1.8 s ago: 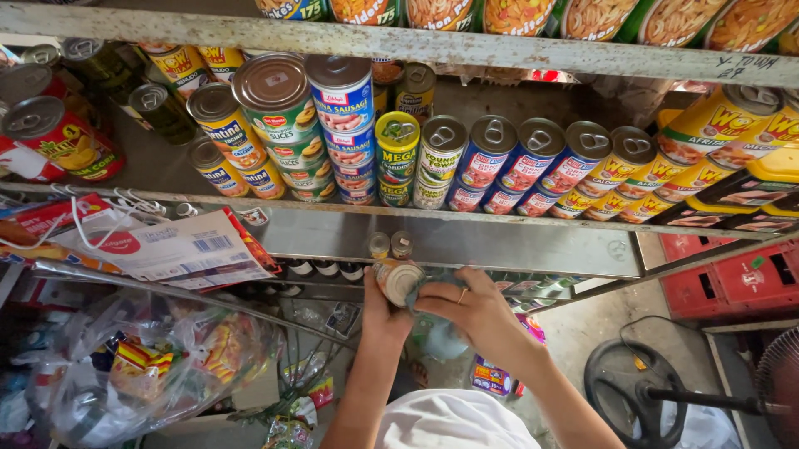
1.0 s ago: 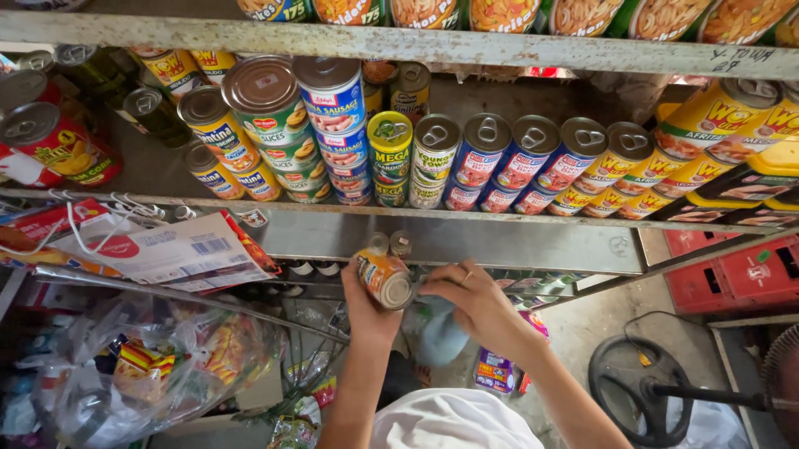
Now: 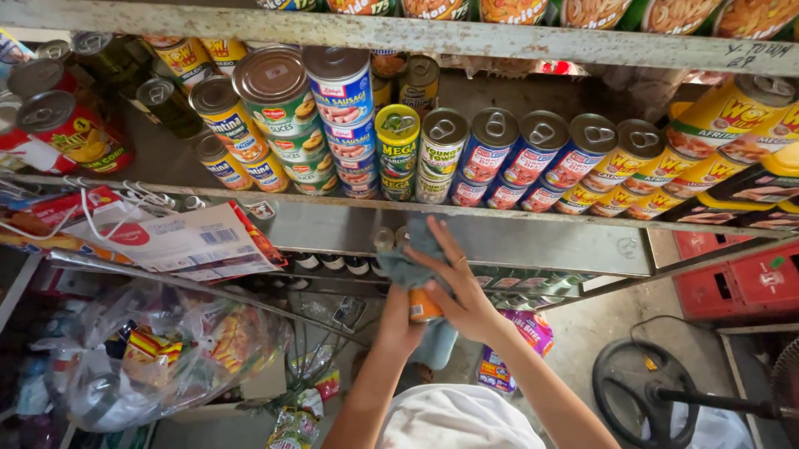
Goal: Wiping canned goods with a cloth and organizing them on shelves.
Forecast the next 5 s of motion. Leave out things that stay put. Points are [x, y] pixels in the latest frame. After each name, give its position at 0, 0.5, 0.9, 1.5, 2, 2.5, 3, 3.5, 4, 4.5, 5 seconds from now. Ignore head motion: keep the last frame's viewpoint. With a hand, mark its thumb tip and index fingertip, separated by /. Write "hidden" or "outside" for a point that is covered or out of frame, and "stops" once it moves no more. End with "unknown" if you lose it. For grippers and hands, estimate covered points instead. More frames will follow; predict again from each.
orange Argentina can: [422, 297] [414, 260] [426, 278] [428, 285] [408, 259] [412, 259] [412, 284] [410, 274] [410, 253] [422, 268] [432, 271]
blue-grey cloth: [419, 268] [413, 280] [430, 254] [433, 256] [411, 261] [432, 255] [418, 253] [415, 260] [424, 265] [432, 258] [436, 259]
left hand: [404, 271]/[418, 255] [389, 259]/[408, 241] [393, 250]/[422, 241] [413, 259]/[433, 253] [389, 260]/[409, 245] [386, 243]/[416, 233] [392, 258]/[416, 244] [400, 263]/[418, 250] [391, 238]/[410, 230] [395, 239]/[425, 234] [420, 253]/[432, 244]
right hand: [426, 288]/[407, 259] [427, 305]/[404, 284] [449, 268]/[445, 231] [447, 269]/[433, 236] [430, 291]/[414, 259] [452, 266]/[446, 226] [436, 274]/[419, 244] [435, 285]/[419, 246] [445, 292]/[437, 255] [459, 275]/[453, 227] [462, 286]/[441, 250]

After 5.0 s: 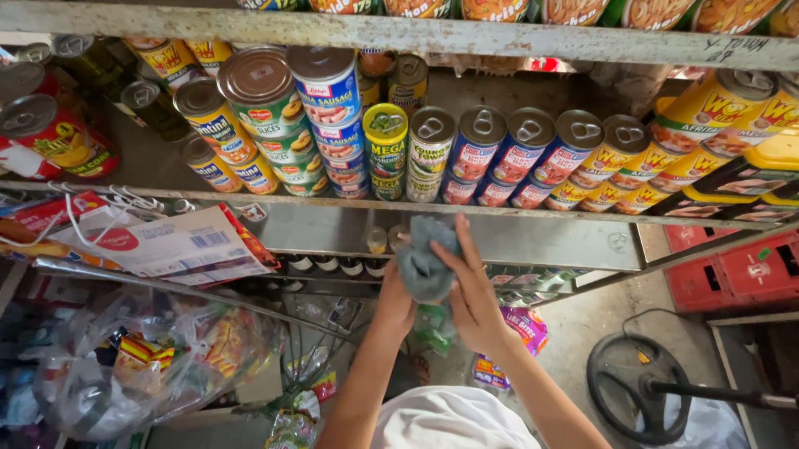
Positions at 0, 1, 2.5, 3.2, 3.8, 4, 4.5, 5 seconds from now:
orange Argentina can: [424, 272] [433, 278] [438, 301] [400, 276] [392, 274] [386, 278] [323, 256] [226, 250]
blue-grey cloth: [427, 259] [430, 264] [455, 271] [437, 268] [421, 287] [413, 285] [388, 293] [285, 302]
left hand: [412, 254]/[424, 244] [397, 246]/[424, 239] [446, 316]/[442, 270] [374, 252]/[396, 252] [365, 260]/[389, 250] [362, 264]/[385, 256] [289, 259]/[302, 236] [247, 243]/[226, 237]
right hand: [453, 285]/[432, 250] [461, 274]/[450, 240] [448, 283]/[445, 258] [429, 269]/[431, 244] [425, 285]/[414, 268] [412, 293]/[395, 278] [397, 279]/[382, 260] [290, 291]/[272, 239]

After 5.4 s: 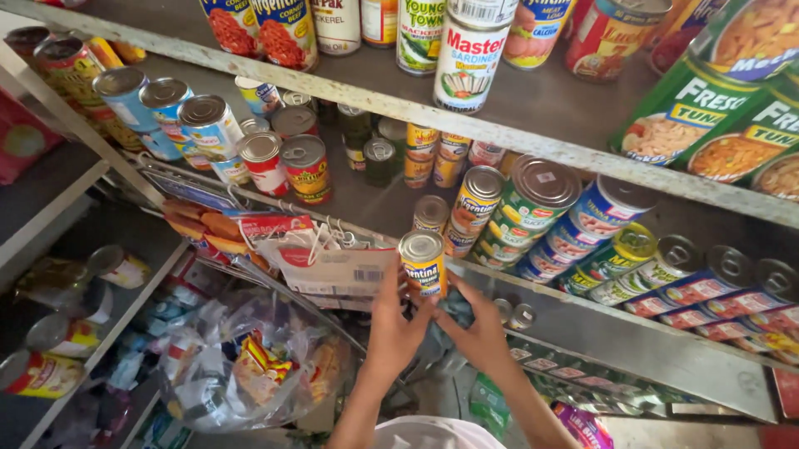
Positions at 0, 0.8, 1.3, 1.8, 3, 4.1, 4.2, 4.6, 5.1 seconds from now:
orange Argentina can: [423, 263] [427, 189] [433, 188] [433, 186] [436, 191] [434, 193] [431, 194] [431, 196] [437, 185]
blue-grey cloth: [447, 324] [426, 299] [423, 297] [420, 289] [422, 287] [431, 282] [430, 284] [434, 296] [435, 300]
left hand: [434, 299]/[403, 251] [435, 221]/[409, 177] [436, 220]/[416, 183] [437, 220]/[416, 182] [430, 232]/[417, 192] [430, 236]/[414, 196] [430, 235]/[413, 199] [430, 238]/[413, 208] [422, 252]/[411, 225]
right hand: [437, 316]/[451, 275] [414, 285]/[444, 234] [414, 282]/[447, 231] [413, 279]/[445, 223] [412, 278]/[448, 223] [418, 282]/[449, 228] [419, 285]/[447, 235] [421, 297]/[435, 256] [422, 302]/[433, 264]

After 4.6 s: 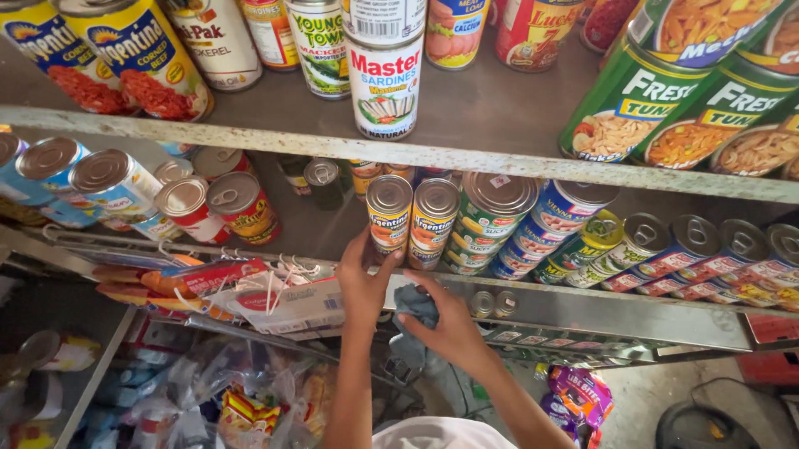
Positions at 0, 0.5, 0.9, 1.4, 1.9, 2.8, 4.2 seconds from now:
blue-grey cloth: [415, 316] [416, 319] [462, 326] [570, 349] [559, 350] [536, 319] [681, 381]
yellow Argentina can: [504, 304] [504, 304] [504, 304] [504, 304] [504, 304] [525, 305] [634, 362]
left hand: [399, 253]/[374, 224] [393, 268]/[376, 242] [436, 296]/[436, 301] [538, 335]/[535, 334] [513, 330]/[509, 326] [520, 331]/[505, 313] [667, 380]/[656, 354]
right hand: [401, 320]/[407, 272] [403, 325]/[406, 282] [448, 331]/[454, 296] [562, 339]/[575, 317] [551, 348]/[557, 324] [534, 318]/[541, 292] [654, 369]/[680, 363]

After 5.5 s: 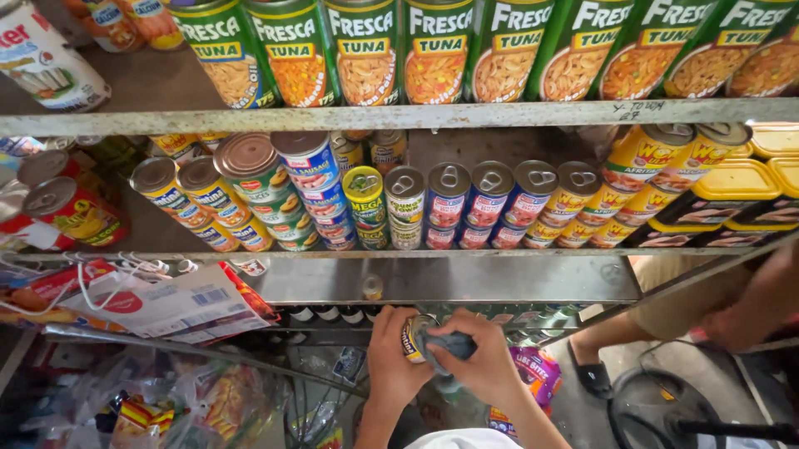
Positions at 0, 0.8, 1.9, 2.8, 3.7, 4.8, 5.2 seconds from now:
blue-grey cloth: [449, 348] [436, 333] [391, 304] [396, 327] [404, 312] [459, 313] [467, 315]
yellow Argentina can: [418, 338] [394, 331] [380, 310] [373, 304] [395, 321] [437, 333] [448, 331]
left hand: [426, 355]/[414, 316] [404, 336]/[384, 310] [353, 308]/[384, 295] [345, 301]/[374, 293] [404, 316]/[398, 298] [458, 344]/[442, 312] [455, 346]/[440, 313]
right hand: [435, 352]/[435, 336] [424, 322]/[430, 313] [396, 327]/[375, 309] [417, 349]/[379, 332] [407, 323]/[417, 274] [482, 321]/[467, 301] [493, 314]/[469, 294]

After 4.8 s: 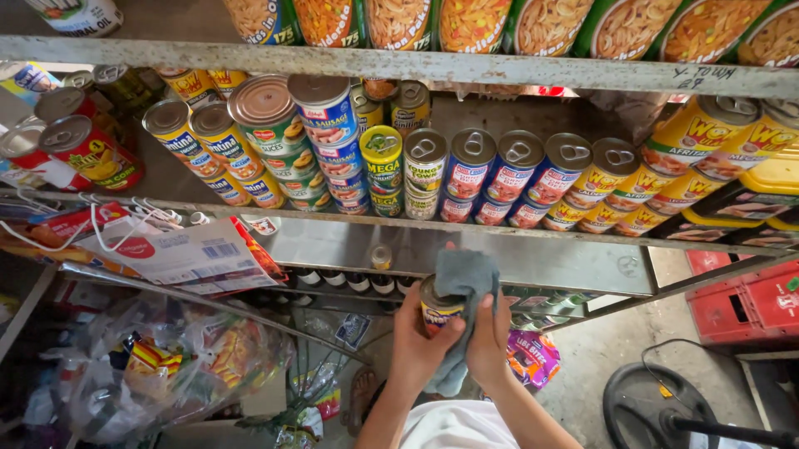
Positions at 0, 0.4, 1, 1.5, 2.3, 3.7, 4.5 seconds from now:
blue-grey cloth: [464, 289] [474, 292] [464, 288] [463, 292] [459, 301] [454, 319] [408, 294]
yellow Argentina can: [441, 307] [452, 306] [442, 304] [435, 306] [443, 324] [442, 325] [409, 281]
left hand: [462, 319]/[448, 286] [459, 321]/[446, 287] [465, 320]/[445, 278] [411, 290]/[433, 287] [433, 305]/[441, 298] [434, 301]/[443, 300] [383, 270]/[411, 269]
right hand: [488, 298]/[474, 278] [501, 293]/[477, 271] [488, 291]/[473, 270] [480, 279]/[478, 257] [442, 298]/[455, 291] [450, 287]/[464, 290] [413, 321]/[404, 303]

